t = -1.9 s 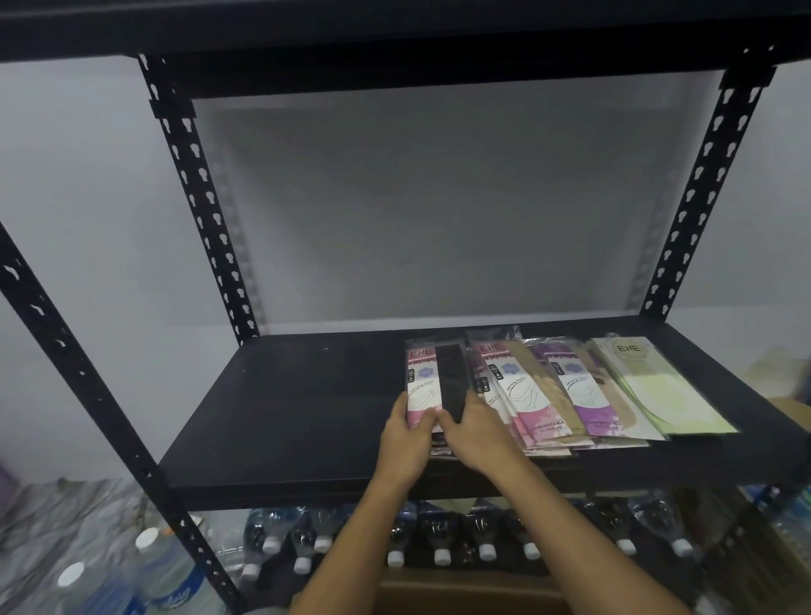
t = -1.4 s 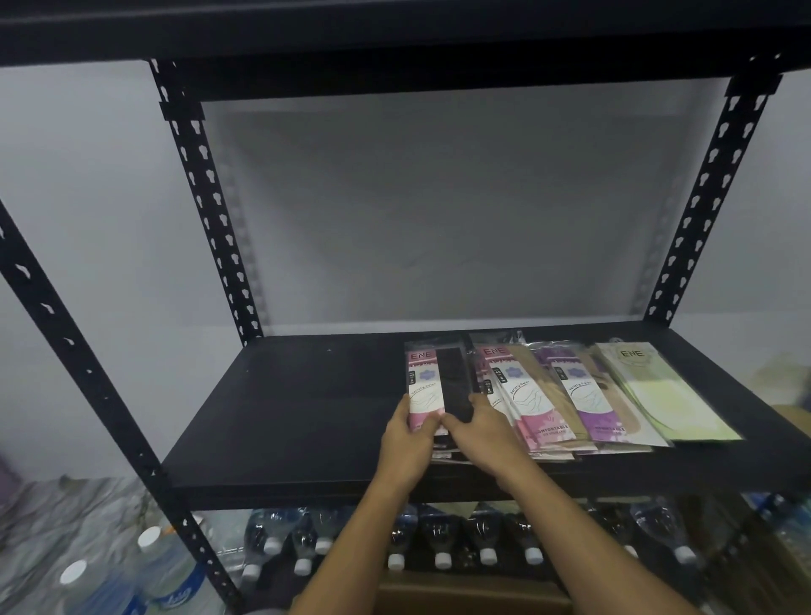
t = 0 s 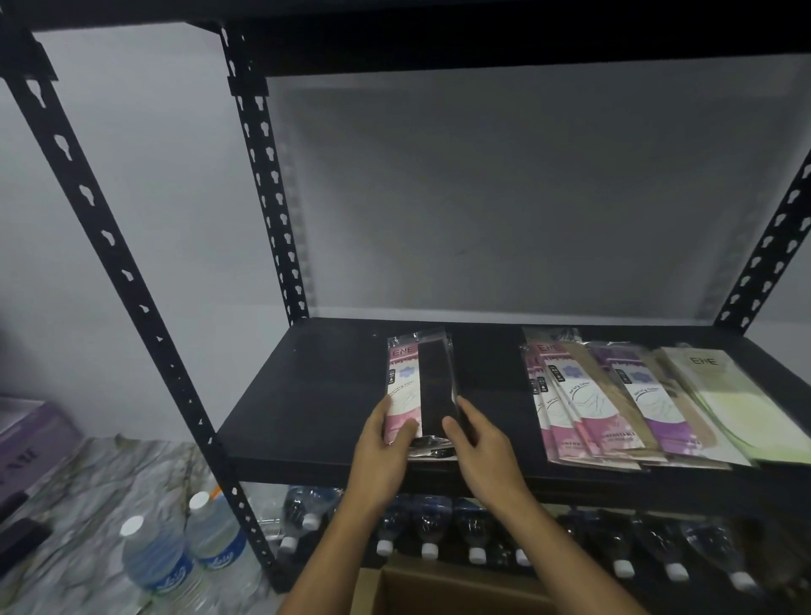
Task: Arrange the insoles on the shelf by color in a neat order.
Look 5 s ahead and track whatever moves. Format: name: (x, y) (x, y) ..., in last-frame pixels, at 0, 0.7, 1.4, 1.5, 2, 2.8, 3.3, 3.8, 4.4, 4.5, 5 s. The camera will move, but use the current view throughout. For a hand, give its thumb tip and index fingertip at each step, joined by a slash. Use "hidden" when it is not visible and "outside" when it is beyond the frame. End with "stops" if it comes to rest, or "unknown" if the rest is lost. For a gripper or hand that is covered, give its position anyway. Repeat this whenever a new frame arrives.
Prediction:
stack of black insole packs with pink labels: (421, 389) (374, 368) (354, 365) stops
stack of tan insole packs with pink labels: (584, 401) (584, 401) (584, 401) (584, 401) (584, 401) (578, 399) (583, 391) (579, 394) (569, 393) (568, 392) (558, 392)
left hand: (410, 421)/(389, 394) (355, 392)/(339, 370) (326, 387)/(319, 368) (327, 386)/(320, 367) (324, 379)/(316, 366) (557, 412)/(548, 383) (611, 419)/(581, 384) (570, 412)/(563, 382) (565, 410)/(539, 381) (565, 412)/(558, 388) (551, 423)/(538, 394)
right hand: (444, 420)/(454, 394) (390, 392)/(401, 371) (361, 389)/(376, 367) (361, 389)/(376, 366) (365, 381)/(383, 360) (620, 397)/(621, 375) (634, 404)/(635, 387) (620, 405)/(627, 384) (599, 407)/(609, 387) (601, 406)/(611, 387) (593, 412)/(594, 391)

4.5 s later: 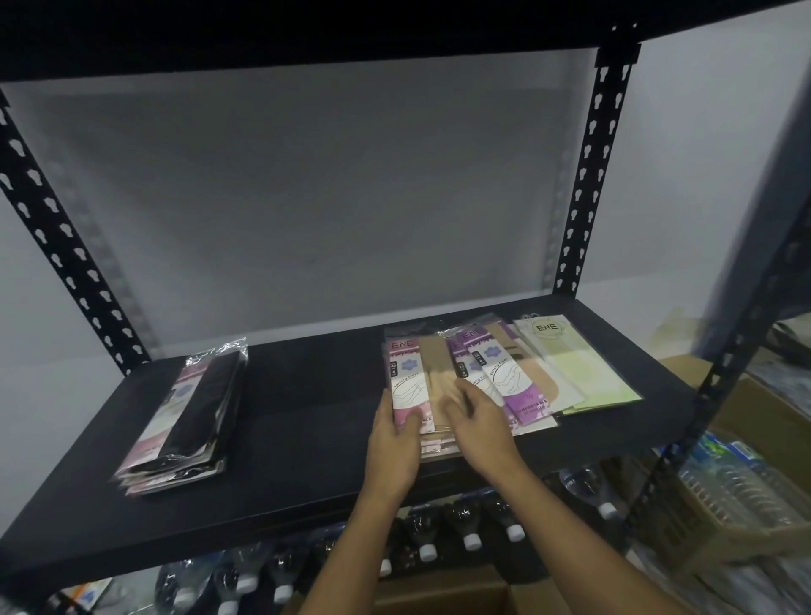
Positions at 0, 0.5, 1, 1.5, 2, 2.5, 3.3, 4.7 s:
stack of tan insole packs with pink labels: (422, 387) (413, 389) (414, 389) (376, 397) (323, 398) (319, 387) stops
stack of beige insole packs with purple labels: (506, 373) (506, 373) (506, 373) (506, 373) (506, 373) (506, 373) (506, 373) (488, 378)
left hand: (414, 410)/(408, 386) (403, 423)/(391, 396) (401, 415)/(399, 387) (366, 429)/(352, 399) (304, 427)/(304, 398) (299, 411)/(292, 386) (324, 405)/(302, 365) (481, 403)/(473, 370)
right hand: (443, 396)/(456, 374) (439, 404)/(442, 382) (439, 405)/(444, 382) (393, 417)/(406, 390) (338, 415)/(351, 393) (328, 401)/(343, 382) (406, 391)/(413, 369) (513, 386)/(516, 358)

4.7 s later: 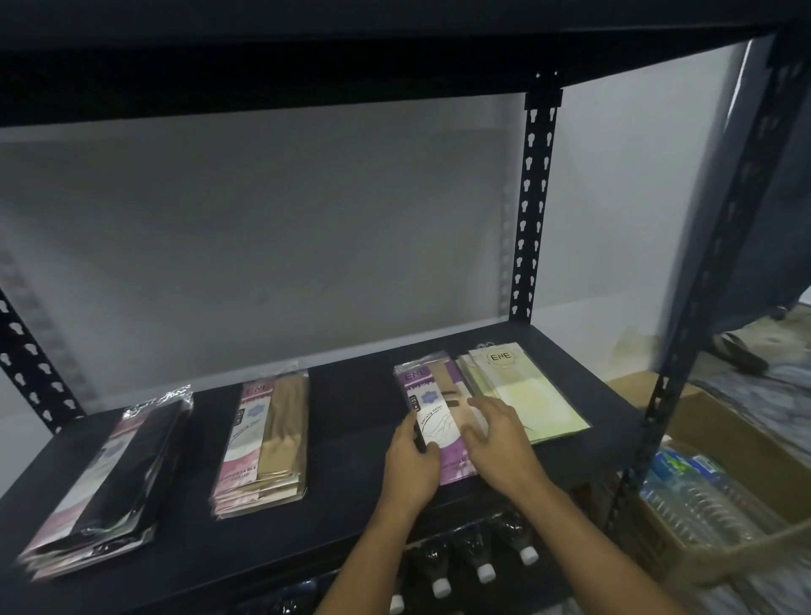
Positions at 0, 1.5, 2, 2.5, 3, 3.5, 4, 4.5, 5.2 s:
stack of beige insole packs with purple labels: (442, 413) (411, 412) (375, 413) (374, 414) (375, 413) (375, 419) stops
stack of light green insole packs: (525, 391) (525, 391) (525, 391) (525, 391) (525, 391) (525, 391) (529, 384) (518, 382) (503, 382)
left hand: (432, 442)/(424, 407) (410, 449)/(399, 412) (370, 451)/(364, 415) (378, 452)/(357, 420) (383, 439)/(364, 411) (439, 404)/(411, 372) (549, 410)/(509, 379) (544, 415)/(512, 387) (520, 418)/(505, 390)
right hand: (463, 422)/(466, 392) (427, 442)/(436, 409) (396, 441)/(398, 414) (401, 439)/(396, 414) (399, 429)/(397, 408) (448, 406)/(451, 383) (562, 389)/(569, 371) (551, 399)/(557, 382) (532, 399)/(540, 382)

